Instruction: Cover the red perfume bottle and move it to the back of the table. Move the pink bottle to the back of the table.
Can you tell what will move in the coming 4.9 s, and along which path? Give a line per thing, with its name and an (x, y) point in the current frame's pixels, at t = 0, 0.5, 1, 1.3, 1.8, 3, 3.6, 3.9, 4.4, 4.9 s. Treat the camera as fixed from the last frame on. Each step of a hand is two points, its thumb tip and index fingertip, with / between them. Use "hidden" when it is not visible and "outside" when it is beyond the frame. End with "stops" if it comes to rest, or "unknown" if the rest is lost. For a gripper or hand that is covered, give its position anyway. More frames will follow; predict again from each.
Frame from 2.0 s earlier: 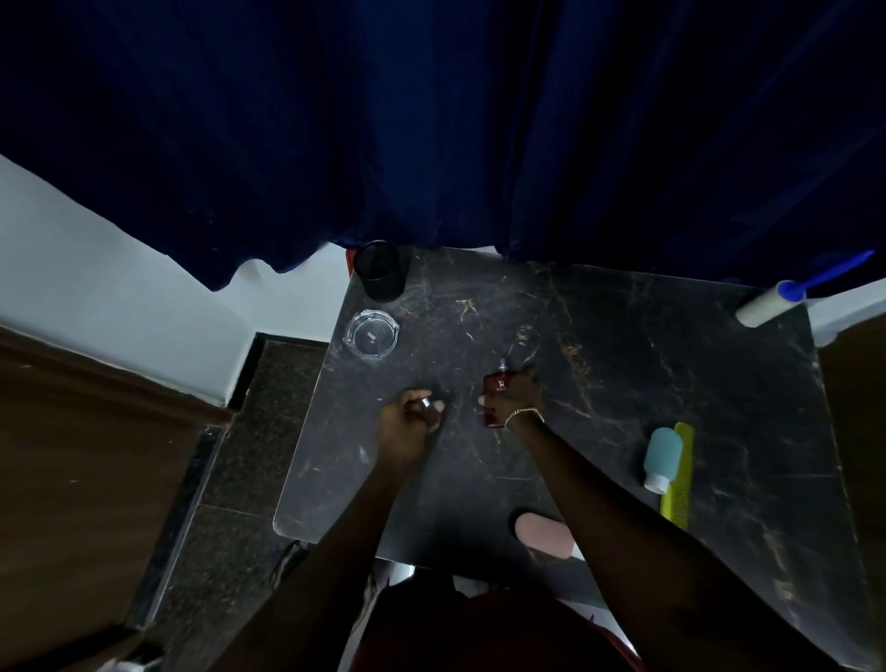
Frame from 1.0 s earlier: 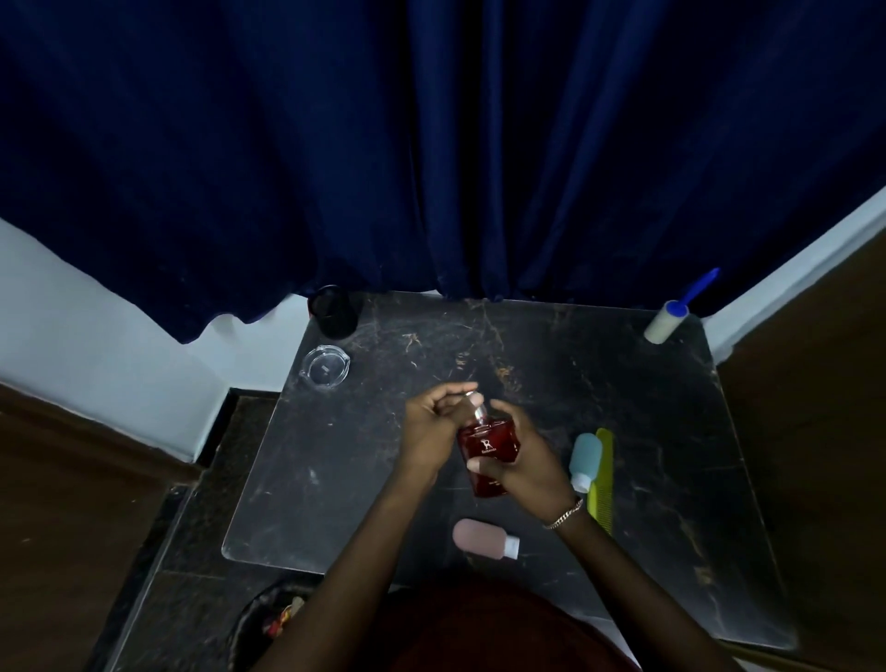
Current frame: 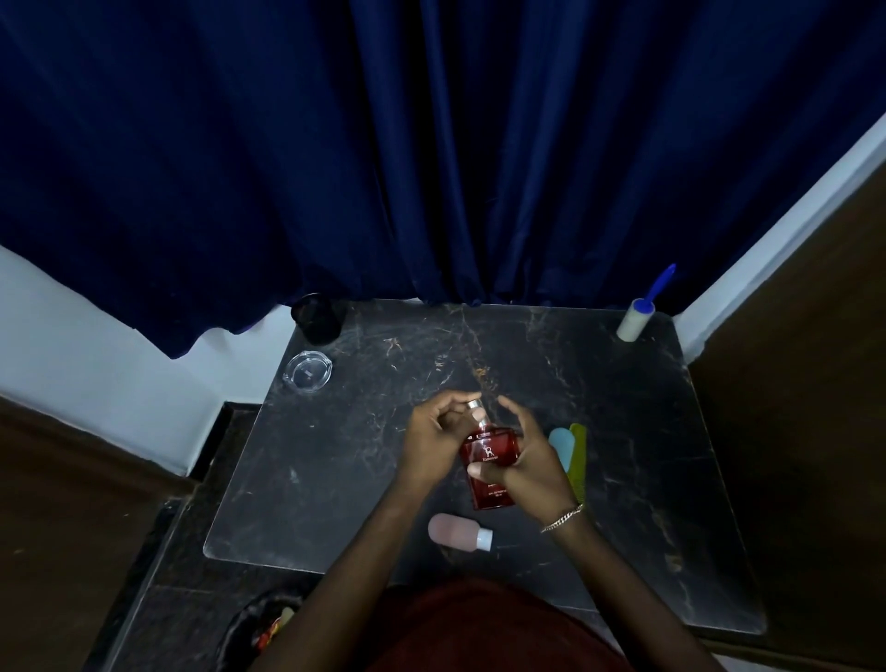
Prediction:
red perfume bottle: (491, 464) (495, 467) (475, 440) (438, 426) (387, 361) (376, 318) stops
silver and red perfume cap: (476, 409) (484, 417) (474, 393) (432, 382) (385, 328) (371, 300) stops
left hand: (481, 411)/(481, 396) (473, 411)/(487, 396) (449, 438)/(448, 420) (423, 431)/(424, 420) (369, 368)/(372, 356) (367, 329)/(360, 309) (368, 337)/(348, 318) (380, 374)/(362, 347) (428, 490)/(417, 453) (446, 524)/(424, 526)
right hand: (469, 472)/(496, 398) (473, 476)/(499, 402) (461, 441)/(478, 397) (430, 427)/(443, 390) (390, 371)/(396, 350) (377, 324)/(380, 309) (381, 348)/(402, 313) (398, 379)/(421, 344) (469, 495)/(479, 464) (469, 541)/(477, 530)

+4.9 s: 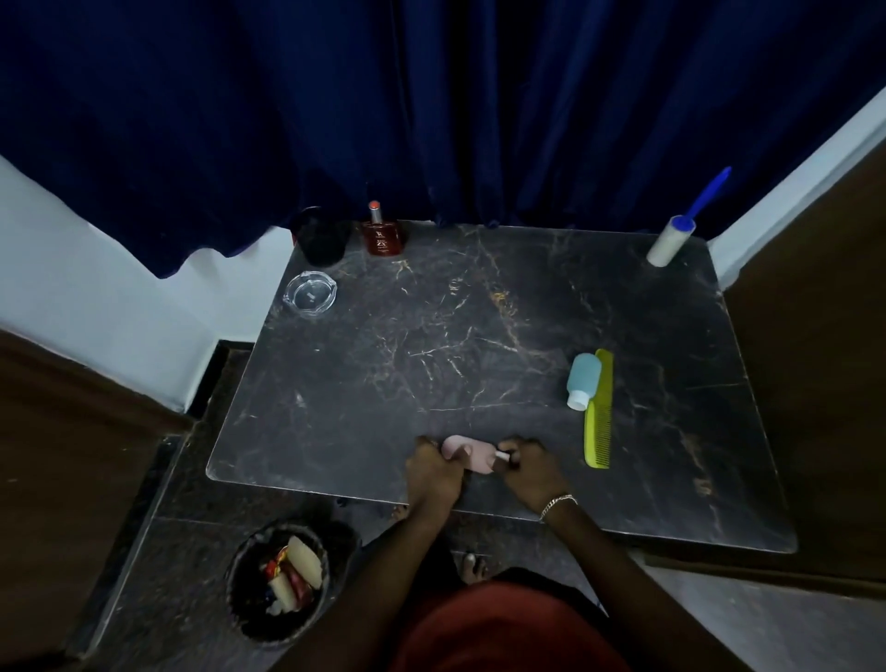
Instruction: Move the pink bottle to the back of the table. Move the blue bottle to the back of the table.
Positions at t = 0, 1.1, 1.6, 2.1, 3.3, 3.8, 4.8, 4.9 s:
pink bottle with white cap: (473, 454) (388, 288) (381, 267) (378, 275) stops
left hand: (466, 447)/(441, 450) (386, 303)/(378, 290) (370, 289)/(364, 261) (369, 296)/(363, 265) (361, 310)/(354, 289) (448, 346)/(442, 313) (574, 381)/(571, 376) (572, 380)/(571, 374)
right hand: (491, 463)/(498, 453) (394, 313)/(399, 298) (380, 278)/(386, 262) (383, 284)/(388, 267) (385, 306)/(415, 277) (478, 358)/(506, 317) (579, 384)/(605, 356) (582, 384)/(609, 352)

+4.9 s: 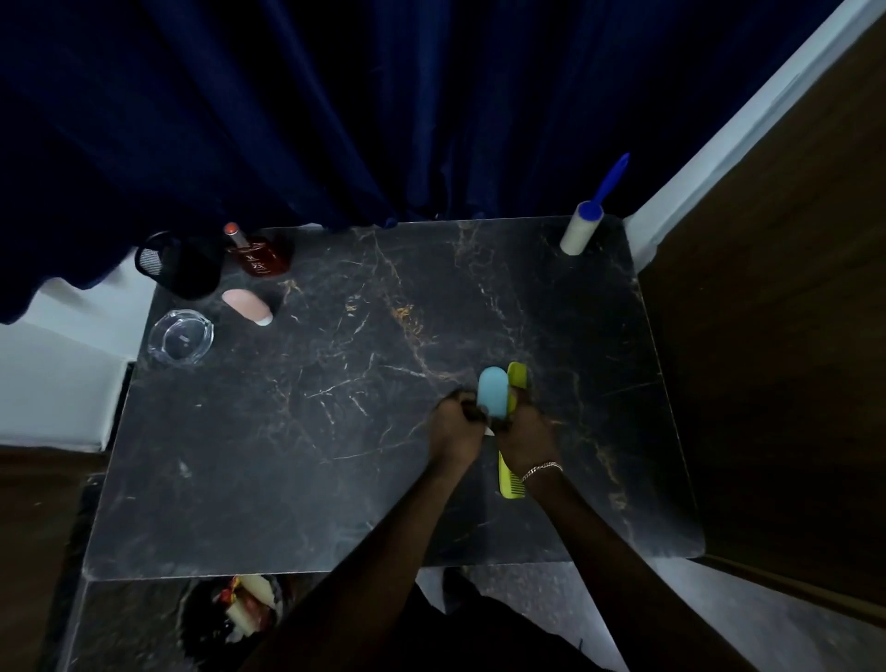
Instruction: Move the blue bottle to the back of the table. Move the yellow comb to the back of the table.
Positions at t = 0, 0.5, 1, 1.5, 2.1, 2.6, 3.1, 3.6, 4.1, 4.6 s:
blue bottle with white cap: (493, 395) (457, 386) (343, 366) (237, 352) (235, 353) stops
left hand: (481, 408)/(481, 399) (448, 410)/(446, 391) (336, 392)/(333, 374) (233, 370)/(227, 348) (221, 372)/(221, 350) (222, 377)/(221, 351) (243, 436)/(231, 395) (378, 468)/(363, 414) (495, 436)/(478, 413) (512, 430)/(509, 438)
right hand: (490, 415)/(518, 372) (455, 420)/(465, 392) (340, 399)/(355, 379) (241, 365)/(248, 355) (244, 366)/(254, 340) (241, 377)/(255, 332) (257, 421)/(290, 378) (392, 464)/(427, 417) (508, 452)/(534, 434) (515, 437)/(531, 427)

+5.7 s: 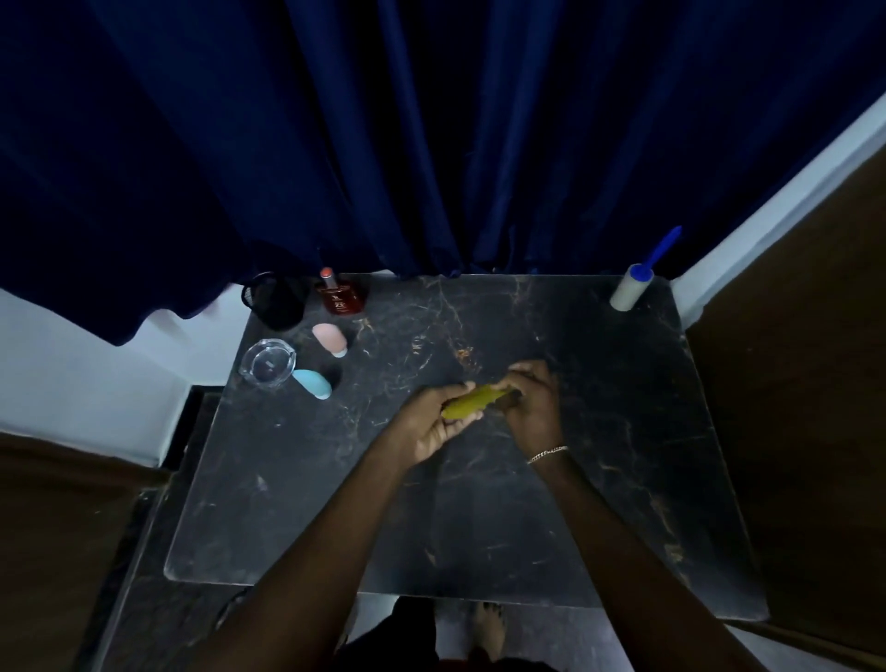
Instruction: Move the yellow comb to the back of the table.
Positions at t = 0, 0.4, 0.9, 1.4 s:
yellow comb: (476, 400) (420, 351) (403, 340) (404, 339)
left hand: (468, 392)/(478, 393) (408, 360)/(407, 349) (395, 357)/(395, 346) (390, 363)/(391, 352)
right hand: (506, 403)/(495, 394) (438, 359)/(441, 339) (406, 353)/(403, 340) (400, 358)/(402, 348)

